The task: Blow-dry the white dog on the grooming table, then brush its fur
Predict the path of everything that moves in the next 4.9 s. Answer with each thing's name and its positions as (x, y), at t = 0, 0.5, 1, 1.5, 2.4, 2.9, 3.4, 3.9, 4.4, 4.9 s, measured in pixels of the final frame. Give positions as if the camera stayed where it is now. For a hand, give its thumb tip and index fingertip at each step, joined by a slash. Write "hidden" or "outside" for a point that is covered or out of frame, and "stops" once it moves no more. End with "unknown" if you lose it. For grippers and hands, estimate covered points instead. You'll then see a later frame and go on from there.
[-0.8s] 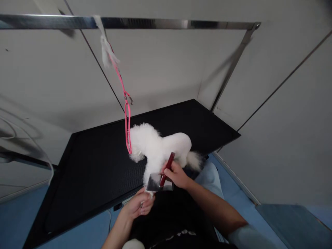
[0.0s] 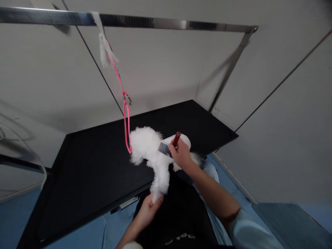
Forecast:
red-handled slicker brush: (170, 146) (158, 160) (165, 161) (175, 156) (175, 163) (172, 159) (165, 177) (171, 165) (168, 163) (161, 178)
right hand: (165, 152)/(166, 152) (156, 154)/(159, 155) (166, 155)/(167, 155) (173, 157)/(174, 158) (174, 161)/(174, 162) (172, 159)/(173, 160) (169, 164)/(169, 164) (173, 161)/(173, 162) (169, 164)/(170, 164) (167, 166)/(168, 164)

